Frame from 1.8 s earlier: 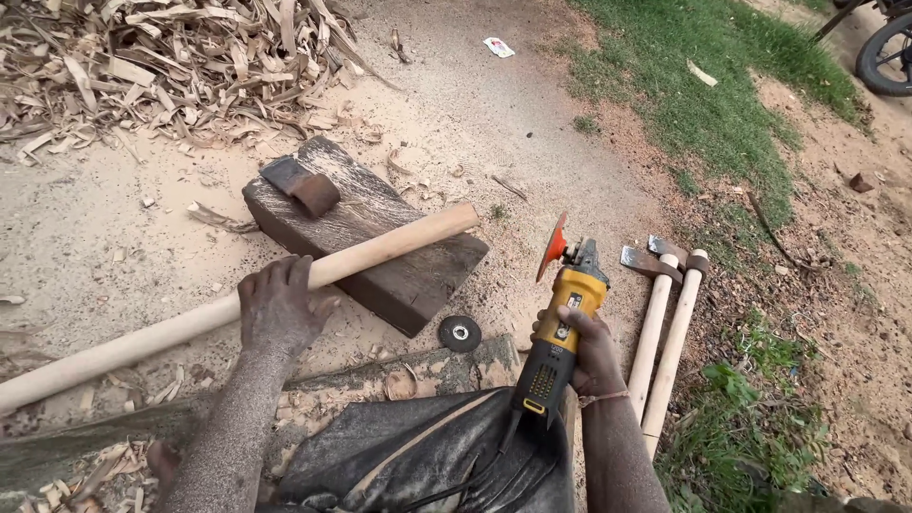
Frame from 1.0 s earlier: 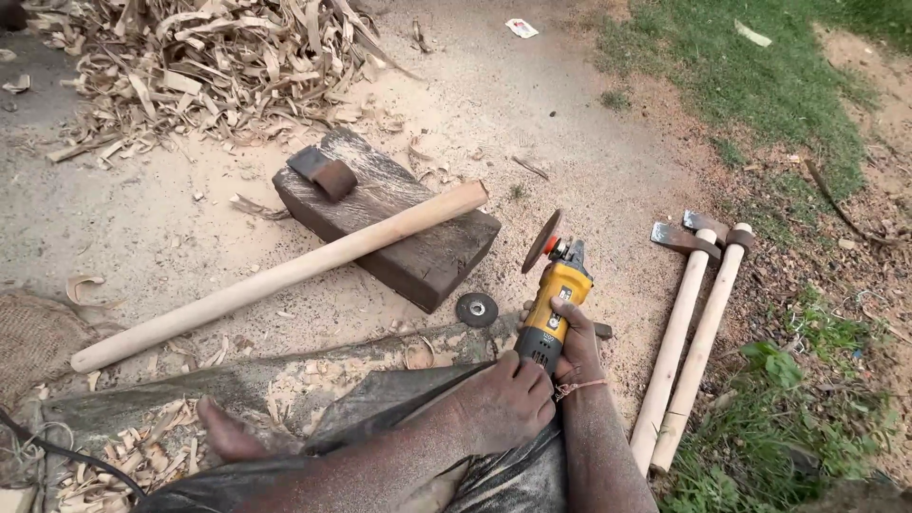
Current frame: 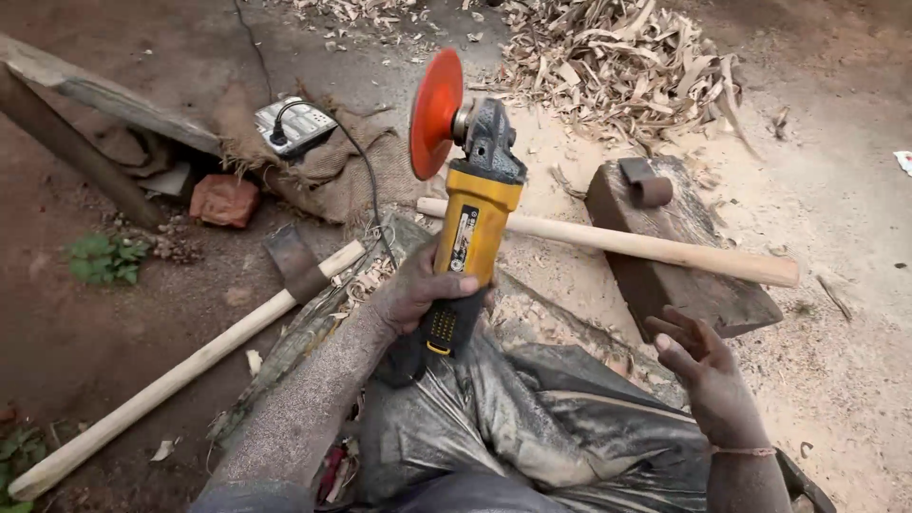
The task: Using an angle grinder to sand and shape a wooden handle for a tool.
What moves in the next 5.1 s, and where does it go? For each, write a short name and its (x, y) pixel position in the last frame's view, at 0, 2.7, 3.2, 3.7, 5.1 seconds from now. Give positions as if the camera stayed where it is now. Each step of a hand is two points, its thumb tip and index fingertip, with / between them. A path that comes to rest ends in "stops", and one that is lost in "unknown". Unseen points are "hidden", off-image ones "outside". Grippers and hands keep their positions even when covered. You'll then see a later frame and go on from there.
yellow angle grinder with orange disc: (470, 235) (281, 365) stops
rusty metal axe head: (646, 182) (646, 182) (646, 182) (646, 182) (438, 143)
right hand: (656, 340)/(667, 311) outside (612, 470)/(648, 422) outside unknown

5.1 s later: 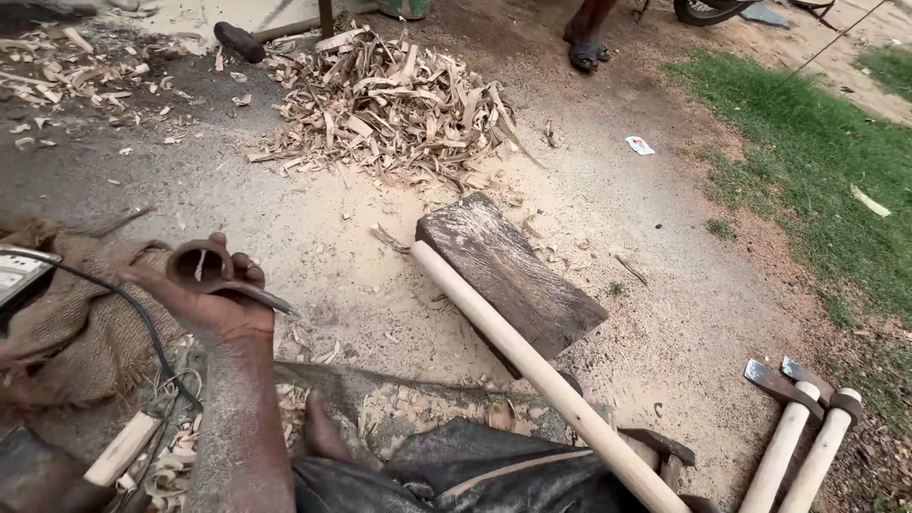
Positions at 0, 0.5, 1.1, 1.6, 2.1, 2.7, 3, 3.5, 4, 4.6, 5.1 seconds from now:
long pale wooden handle: hidden hidden (348, 275) (364, 272) (364, 275) (363, 276) (368, 277) (356, 300) (414, 311) (390, 279) (396, 343)
rusty metal axe head: (221, 276) (331, 320) (411, 333) (421, 347) (415, 348) (407, 344) (402, 339) hidden hidden (402, 345) (372, 320)
left hand: (144, 273)/(217, 248) (299, 292)/(321, 292) (406, 307)/(393, 287) (416, 318)/(410, 288) (414, 316)/(406, 293) (400, 313)/(409, 289) (395, 301)/(407, 290) (319, 288)/(370, 283) (341, 291)/(381, 282) (420, 318)/(399, 272) (362, 303)/(336, 271)

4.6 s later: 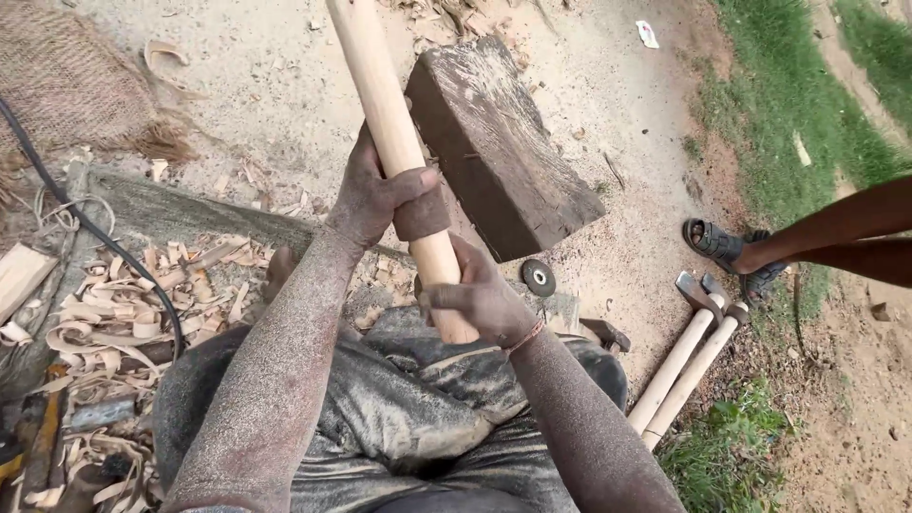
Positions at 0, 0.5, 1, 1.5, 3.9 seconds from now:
long pale wooden handle: (385, 114) (377, 200) (457, 280) (595, 300) (360, 180)
rusty metal axe head: (419, 209) (365, 167) (297, 126) (292, 163) (329, 232)
left hand: (435, 176)/(406, 106) (355, 140)/(311, 83) (286, 86)/(232, 34) (402, 172)/(380, 126) (444, 435)/(442, 445)
right hand: (416, 299)/(421, 245) (553, 389)/(540, 344) (644, 476)/(649, 435) (654, 479)/(668, 443) unknown

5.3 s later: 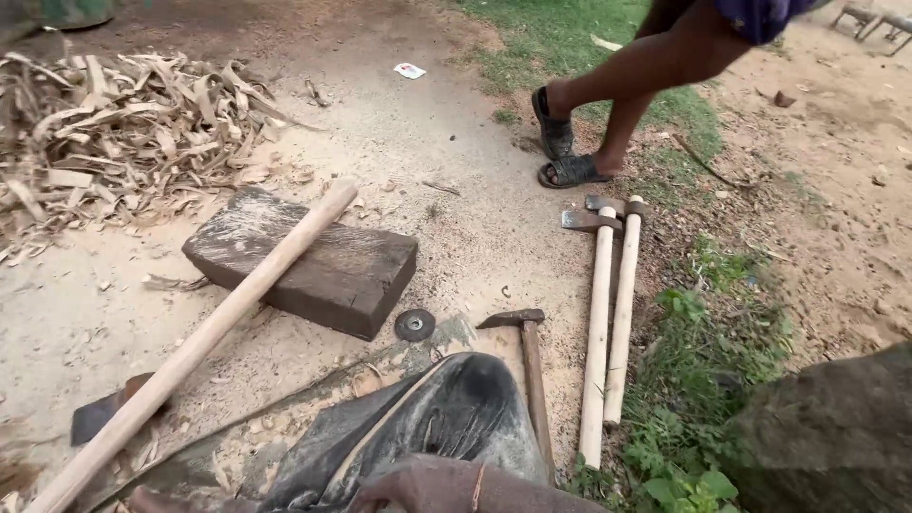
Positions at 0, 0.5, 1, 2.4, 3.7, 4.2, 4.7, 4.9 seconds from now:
long pale wooden handle: (214, 329) (214, 329) (214, 329) (214, 329) (214, 329) (224, 365) (174, 478) (172, 496)
yellow angle grinder with orange disc: hidden (152, 380) outside (226, 339) (376, 351) (478, 275) (436, 254) (428, 259)
right hand: outside/(367, 496) (324, 498)/(334, 414) outside/(410, 461) (324, 413)/(321, 355) (378, 343)/(375, 329) (470, 288)/(476, 259) (434, 276)/(435, 239) (427, 284)/(425, 244)

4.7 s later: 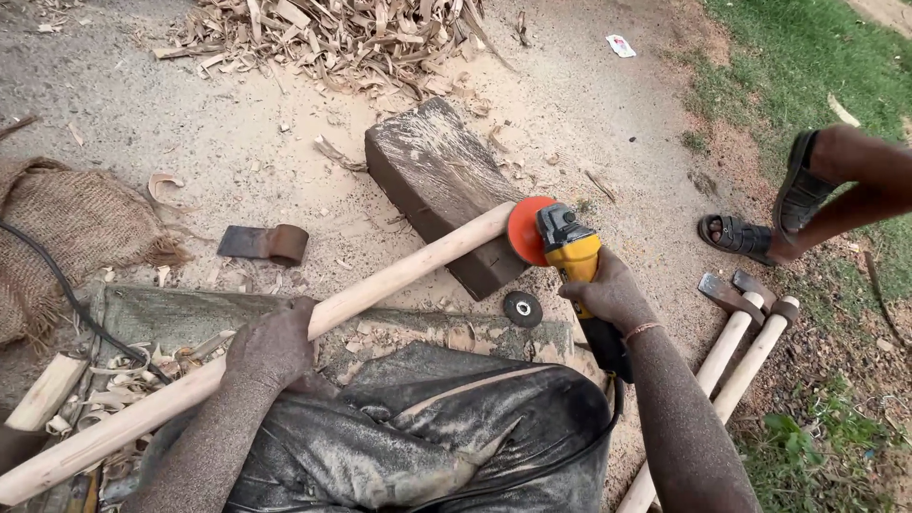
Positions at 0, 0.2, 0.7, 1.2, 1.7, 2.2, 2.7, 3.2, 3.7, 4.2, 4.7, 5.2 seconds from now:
long pale wooden handle: (264, 346) (254, 361) (233, 377) (240, 379) (253, 371) (285, 354) (299, 342) (302, 345) (296, 348) (295, 354) (293, 354) (290, 359)
yellow angle grinder with orange disc: (580, 274) (572, 275) (565, 266) (570, 260) (559, 263) (574, 249) (588, 273) (576, 271) (561, 275) (568, 279) (576, 287) (561, 289)
left hand: (308, 343)/(305, 314) (307, 335)/(308, 315) (318, 336)/(316, 325) (319, 337)/(317, 321) (321, 335)/(318, 323) (320, 339)/(317, 313) (325, 352)/(311, 316) (316, 359)/(313, 321) (306, 361)/(307, 322) (327, 357)/(311, 325) (314, 349)/(310, 310) (318, 352)/(313, 308)
right hand: (562, 291)/(577, 255) (552, 295)/(565, 255) (548, 287)/(558, 247) (546, 279)/(557, 242) (545, 286)/(555, 245) (558, 279)/(575, 240) (571, 296)/(589, 261) (558, 296)/(578, 256) (545, 303)/(566, 261) (552, 312)/(572, 263) (557, 315)/(573, 270) (546, 319)/(564, 274)

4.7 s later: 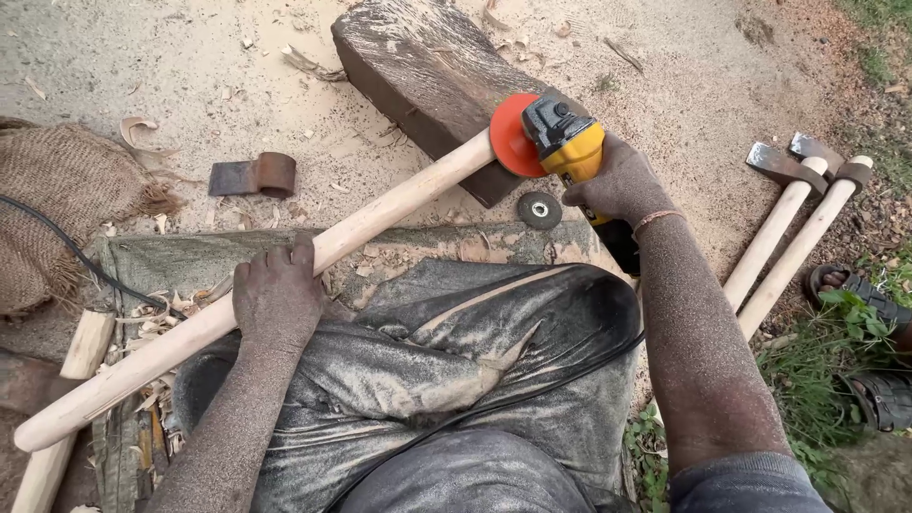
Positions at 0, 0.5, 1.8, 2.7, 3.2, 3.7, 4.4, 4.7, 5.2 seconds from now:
long pale wooden handle: (271, 282) (269, 286) (288, 274) (285, 281) (279, 284) stops
yellow angle grinder with orange disc: (584, 168) (566, 174) (501, 209) (538, 177) (552, 169) (550, 176) (557, 152) (561, 150) (552, 160)
left hand: (311, 276)/(297, 238) (316, 278)/(300, 235) (319, 296)/(315, 250) (330, 298)/(315, 259) (341, 293)/(324, 261) (337, 293)/(326, 258) (332, 288)/(321, 253) stops
right hand: (564, 204)/(580, 149) (552, 210)/(569, 156) (508, 252)/(512, 200) (531, 213)/(542, 161) (537, 209)/(548, 153) (537, 210)/(549, 146) (545, 188)/(562, 129) (547, 189)/(564, 134) (537, 197)/(551, 140)

